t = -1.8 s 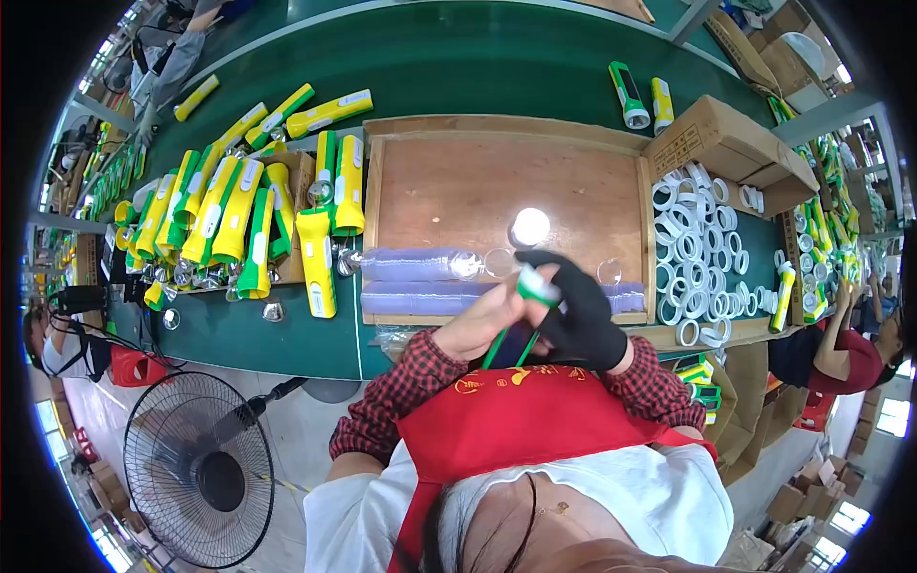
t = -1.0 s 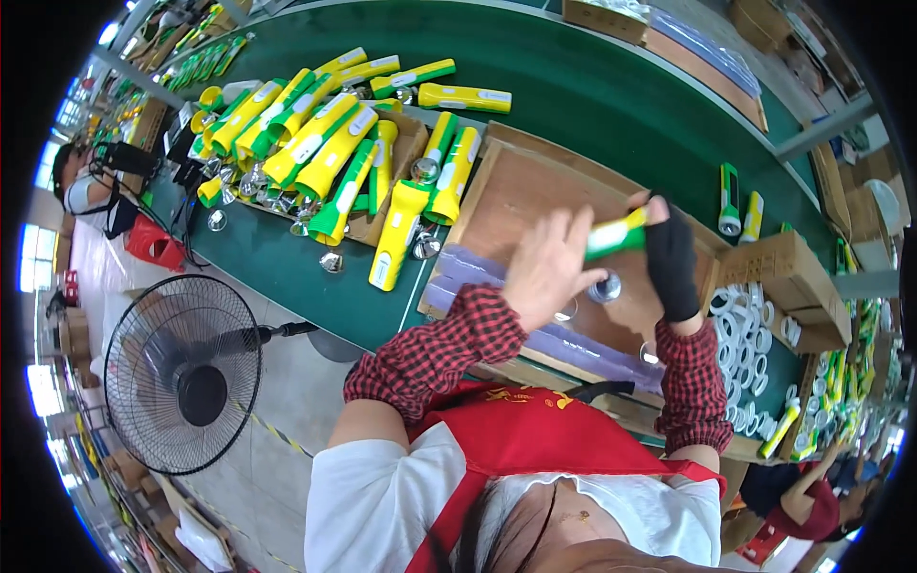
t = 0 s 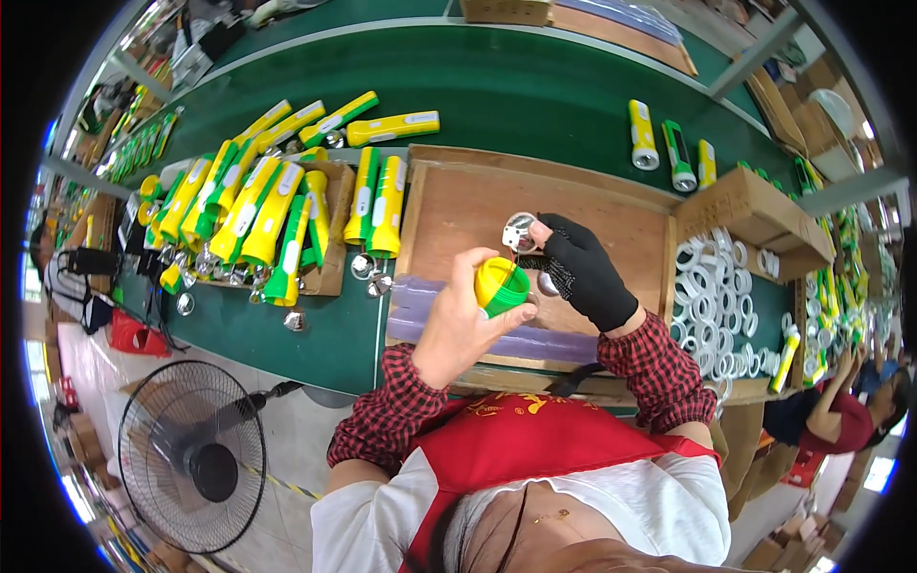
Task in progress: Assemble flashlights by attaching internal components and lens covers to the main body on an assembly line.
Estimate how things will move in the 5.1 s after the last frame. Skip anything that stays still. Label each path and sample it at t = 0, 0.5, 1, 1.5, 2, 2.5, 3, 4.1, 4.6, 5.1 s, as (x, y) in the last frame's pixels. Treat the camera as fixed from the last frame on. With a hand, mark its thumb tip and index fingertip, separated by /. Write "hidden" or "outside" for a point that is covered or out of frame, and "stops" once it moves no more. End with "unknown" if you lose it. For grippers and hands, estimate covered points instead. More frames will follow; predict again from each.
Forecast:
yellow and green flashlight: (502, 286) (528, 363) (527, 368) (531, 380) (528, 382) (525, 387) (551, 349) (568, 348) (578, 303) (552, 292)
white plastic ring: hidden hidden hidden hidden (640, 299) (537, 353) (576, 320) (617, 312) (615, 277) (603, 245)
clear round lens: hidden (561, 276) (552, 314) (541, 346) (536, 348) hidden hidden hidden hidden hidden
left hand: (526, 308)/(489, 256) (552, 334)/(553, 325) (533, 327)/(547, 326) (552, 352)/(557, 341) (547, 357)/(555, 344) (536, 364)/(554, 344) (570, 369)/(562, 330) (581, 357)/(576, 333) (573, 337)/(564, 299) (570, 317)/(562, 308)
right hand: (545, 216)/(518, 232) (569, 304)/(574, 281) (562, 336)/(559, 305) (681, 287)/(693, 280) (628, 319)/(635, 272) (543, 365)/(540, 355) (559, 340)/(570, 312) (585, 313)/(595, 285) (597, 277)/(604, 256) (612, 223)/(583, 235)

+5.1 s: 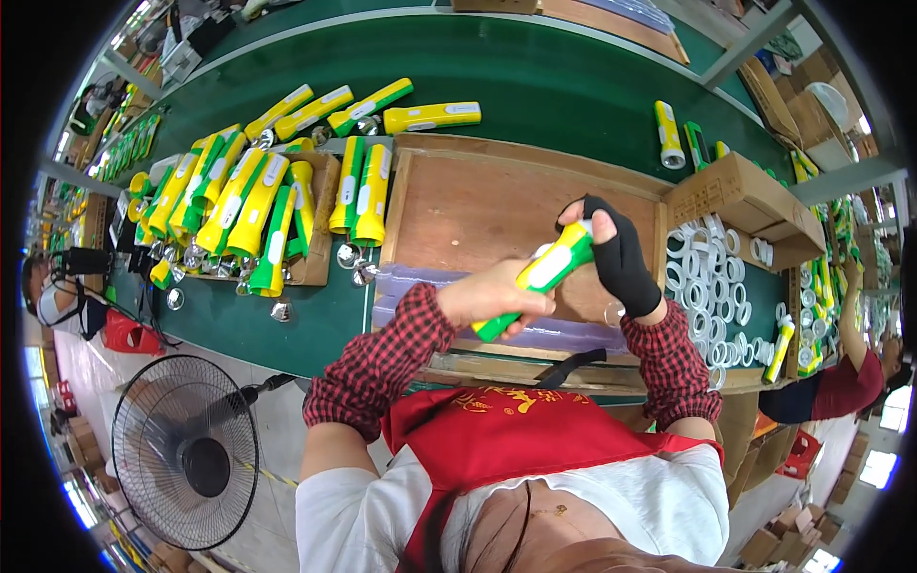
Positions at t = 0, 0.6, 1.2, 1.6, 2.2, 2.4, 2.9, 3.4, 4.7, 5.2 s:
yellow and green flashlight: (537, 278) (619, 117) (666, 142) stops
yellow and green flashlight: (431, 116) (448, 105) (529, 253) (531, 358) (524, 358) (538, 360) (529, 369) (519, 368) (560, 382) (557, 368)
white plastic ring: (589, 229) (630, 198) (670, 167) stops
white plastic ring: hidden hidden hidden hidden hidden hidden hidden (525, 324) (622, 344) (625, 326)
clear round lens: hidden hidden hidden hidden (549, 279) (532, 314) (525, 327) hidden hidden hidden
left hand: (557, 303)/(549, 295) (421, 88)/(415, 96) (549, 221)/(538, 196) (543, 312)/(549, 309) (527, 313)/(534, 310) (531, 314)/(539, 314) (535, 331)/(539, 322) (528, 339)/(538, 328) (550, 399)/(574, 396) (560, 392)/(571, 377)
right hand: (598, 208)/(569, 220) (613, 146)/(623, 134) (570, 166)/(546, 180) (553, 324)/(539, 303) (551, 300)/(555, 269) (547, 340)/(537, 313) (677, 282)/(682, 268) (540, 337)/(525, 303) (584, 365)/(584, 336) (585, 335)/(592, 307)

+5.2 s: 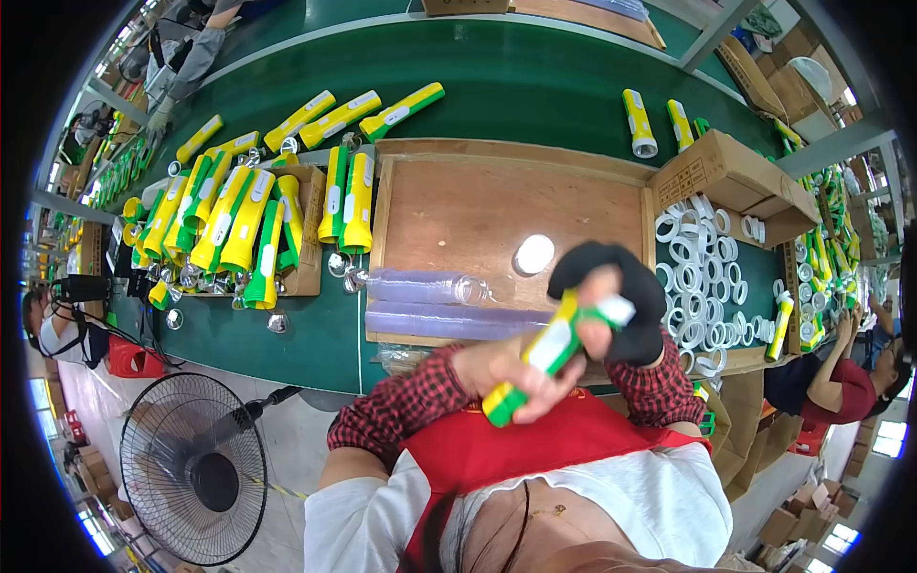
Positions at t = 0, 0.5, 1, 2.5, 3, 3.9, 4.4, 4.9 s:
yellow and green flashlight: (545, 355) (523, 283) (562, 87) (621, 115) stops
yellow and green flashlight: (403, 110) (403, 110) (403, 110) (506, 347) (517, 351) (508, 367) (505, 369) (548, 307)
white plastic ring: (613, 309) (557, 229) (595, 100) (629, 139) stops
white plastic ring: hidden hidden hidden hidden hidden (677, 256) (507, 325) (574, 270)
clear round lens: hidden hidden hidden (532, 255) (523, 301) (511, 325) hidden hidden
left hand: (554, 381)/(565, 367) (543, 312)/(534, 297) (406, 131)/(394, 114) (521, 302)/(524, 297) (518, 301)/(529, 299) (526, 333)/(528, 318) (513, 332)/(532, 328) (554, 346)/(530, 295)
right hand: (573, 322)/(578, 292) (562, 217)/(543, 229) (584, 100)/(593, 92) (536, 265)/(545, 235) (539, 328)/(530, 305) (671, 271)/(678, 252) (523, 343)/(518, 330) (552, 294)/(562, 270)

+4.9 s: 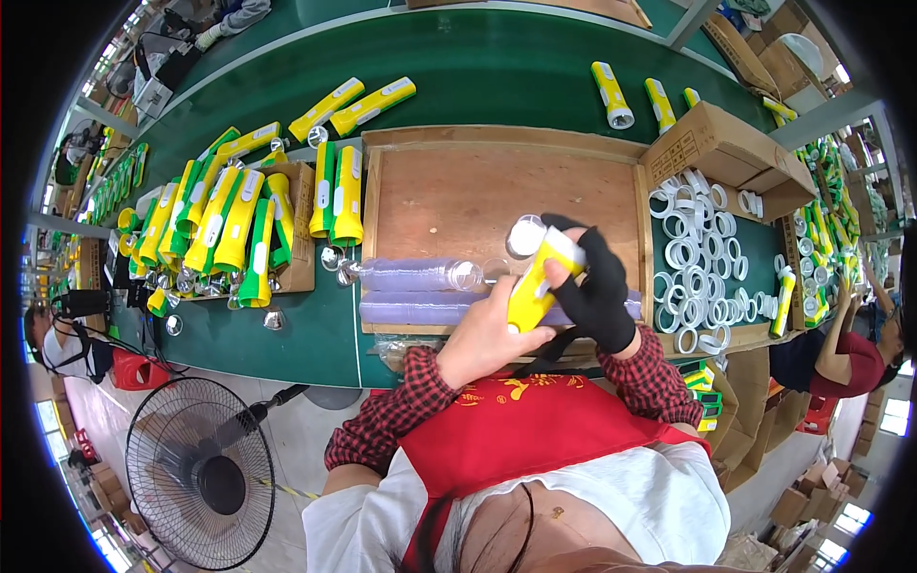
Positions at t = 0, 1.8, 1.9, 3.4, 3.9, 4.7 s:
yellow and green flashlight: (539, 286) (568, 81) (568, 78) (606, 91) stops
yellow and green flashlight: (372, 106) (413, 73) (419, 73) (496, 333) (509, 347) (495, 350)
white plastic ring: (565, 248) hidden hidden (610, 117) stops
clear round lens: hidden hidden hidden (526, 244) (512, 308) hidden
left hand: (550, 327)/(522, 277) (394, 68)/(384, 71) (406, 62)/(391, 64) (498, 287)/(512, 284) (527, 316)/(528, 302) (506, 320)/(525, 310)
right hand: (543, 274)/(552, 249) (553, 111)/(562, 97) (546, 109)/(556, 98) (534, 274)/(535, 230) (655, 231)/(662, 222) (518, 314)/(503, 306)

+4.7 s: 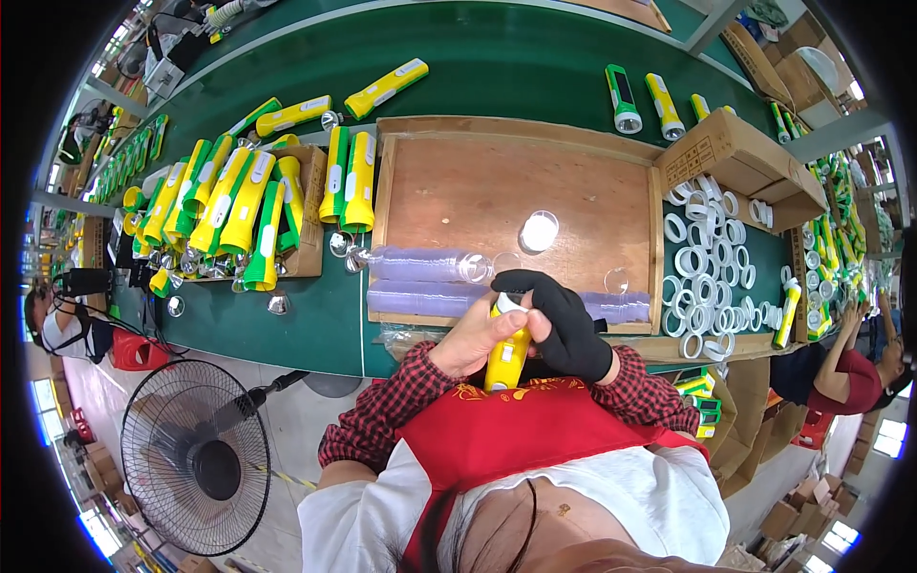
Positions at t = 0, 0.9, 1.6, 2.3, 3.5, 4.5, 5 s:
yellow and green flashlight: (507, 344) (540, 257) (551, 247) (571, 66) (627, 90) stops
yellow and green flashlight: (385, 89) (385, 89) (385, 89) (385, 89) (519, 319) (523, 333) (515, 341)
white plastic ring: (509, 301) (572, 225) (578, 208) (601, 81) (637, 113) stops
left hand: (517, 314)/(535, 306) (531, 298)/(524, 264) (548, 308)/(547, 275) (387, 94)/(391, 99) (540, 272)/(544, 258) (536, 298)/(539, 290) (536, 315)/(536, 299)
right hand: (530, 309)/(514, 301) (552, 252)/(571, 218) (594, 203)/(560, 221) (590, 85)/(603, 73) (551, 287)/(537, 264) (581, 288)/(577, 266) (649, 240)/(660, 212)

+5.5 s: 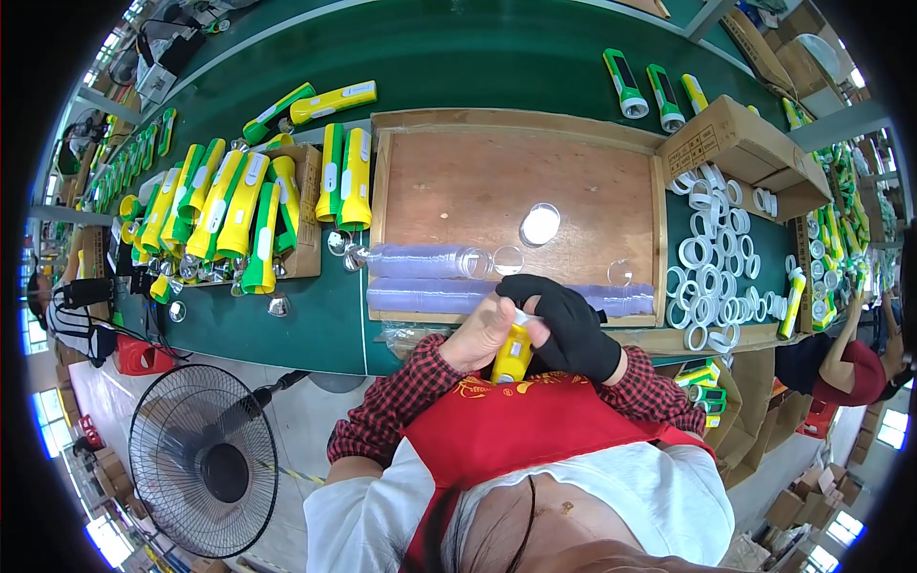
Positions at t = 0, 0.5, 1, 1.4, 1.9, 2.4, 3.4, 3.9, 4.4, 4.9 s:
yellow and green flashlight: (512, 347) (548, 281) (562, 272) (547, 240) (525, 170) (603, 78) (623, 82) stops
yellow and green flashlight: (332, 102) (332, 102) (332, 102) (332, 102) (332, 102) (362, 99) (510, 316) (513, 328) (538, 331) (524, 344)
white plastic ring: (519, 312) (570, 236) (596, 236) (578, 213) (539, 134) (574, 122) (629, 106) stops
clear round lens: hidden hidden hidden hidden hidden hidden hidden (540, 225) (532, 295) (521, 302)
left hand: (505, 303)/(545, 302) (557, 326)/(547, 284) (562, 321)/(561, 286) (543, 278)/(532, 243) (514, 202)/(487, 174) (340, 111)/(326, 102) (530, 261)/(537, 245) (520, 282)/(528, 277) (538, 302)/(542, 291) (536, 311)/(536, 298)
right hand: (521, 330)/(521, 307) (557, 260)/(565, 230) (566, 264)/(568, 221) (563, 217)/(566, 196) (548, 115)/(532, 129) (595, 105)/(602, 80) (541, 277)/(527, 262) (541, 237)/(550, 205) (579, 294)/(578, 263) (693, 231)/(703, 223)

